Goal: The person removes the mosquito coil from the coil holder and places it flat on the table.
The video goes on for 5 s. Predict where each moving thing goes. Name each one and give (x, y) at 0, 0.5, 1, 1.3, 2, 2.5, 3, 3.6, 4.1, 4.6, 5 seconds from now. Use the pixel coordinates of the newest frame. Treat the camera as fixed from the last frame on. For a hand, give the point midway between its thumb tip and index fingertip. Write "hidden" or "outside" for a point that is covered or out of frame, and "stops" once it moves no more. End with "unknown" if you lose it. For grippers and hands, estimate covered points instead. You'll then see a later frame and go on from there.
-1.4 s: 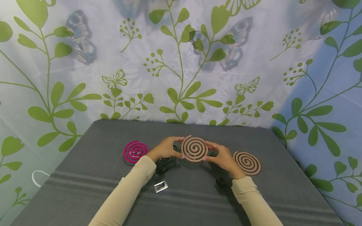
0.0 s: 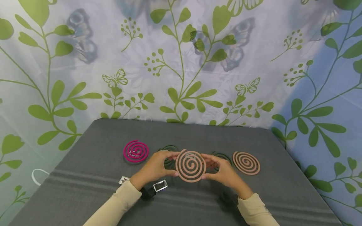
tan spiral mosquito coil: (191, 166) (189, 176) (188, 181) (188, 183) stops
left hand: (182, 165) (180, 175) (179, 179) (178, 181) (177, 183) (176, 183) (172, 177) (165, 162) (160, 154) (158, 154) (156, 155)
right hand: (204, 167) (202, 176) (200, 180) (200, 183) (199, 184) (199, 182) (199, 174) (194, 168) (190, 160) (184, 154) (179, 152)

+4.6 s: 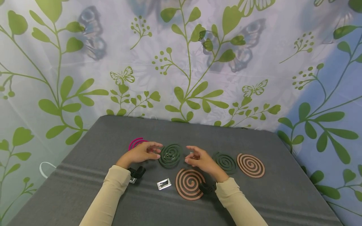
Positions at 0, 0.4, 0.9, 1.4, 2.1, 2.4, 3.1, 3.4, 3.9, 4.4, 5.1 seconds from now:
dark green spiral mosquito coil: (170, 154) (170, 154) (170, 153) (170, 153) (171, 151) (173, 151) (181, 156) (185, 158) (192, 164) (200, 169) (210, 177)
left hand: (162, 153) (161, 154) (160, 154) (161, 154) (162, 150) (165, 150) (173, 154) (177, 156) (184, 160) (193, 165) (201, 174)
right hand: (189, 154) (184, 151) (184, 154) (184, 154) (185, 153) (188, 153) (195, 157) (198, 160) (207, 164) (214, 169) (222, 175)

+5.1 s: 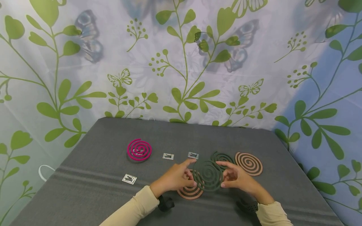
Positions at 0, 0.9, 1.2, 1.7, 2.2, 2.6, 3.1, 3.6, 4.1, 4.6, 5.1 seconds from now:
dark green spiral mosquito coil: (208, 176) (219, 184) (221, 186) (222, 187) (220, 184) stops
left hand: (199, 173) (209, 182) (211, 184) (211, 183) (211, 183) (208, 185) (199, 173) (188, 160) (171, 147) (155, 140) (142, 136)
right hand: (220, 174) (230, 181) (233, 182) (234, 183) (235, 183) (231, 178) (223, 173) (213, 167) (203, 165) (194, 164) (185, 164)

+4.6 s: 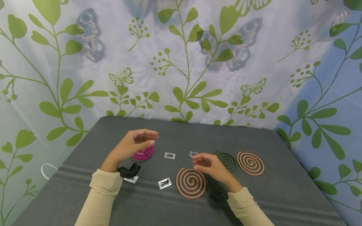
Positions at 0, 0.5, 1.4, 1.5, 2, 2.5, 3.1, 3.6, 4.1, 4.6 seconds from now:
magenta spiral mosquito coil: (141, 149) (141, 149) (141, 149) (141, 149) (141, 149) (141, 149) (140, 148) (140, 147) (143, 142) (148, 142)
left hand: (158, 140) (144, 135) (132, 139) (133, 140) (133, 144) (133, 147) (134, 150) (134, 150) (135, 143) (142, 142)
right hand: (196, 163) (187, 163) (172, 163) (171, 162) (164, 160) (156, 152) (154, 148) (154, 147) (156, 143) (163, 143)

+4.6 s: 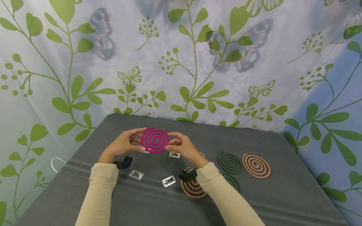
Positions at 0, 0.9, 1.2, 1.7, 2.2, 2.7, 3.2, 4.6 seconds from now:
magenta spiral mosquito coil: (155, 140) (172, 147) (179, 151) (190, 154) (201, 159) (212, 167) (221, 171) (249, 182)
left hand: (148, 139) (165, 146) (171, 149) (183, 153) (195, 158) (205, 164) (215, 168) (240, 180)
right hand: (169, 141) (185, 148) (191, 152) (202, 155) (214, 161) (224, 166) (233, 170) (262, 182)

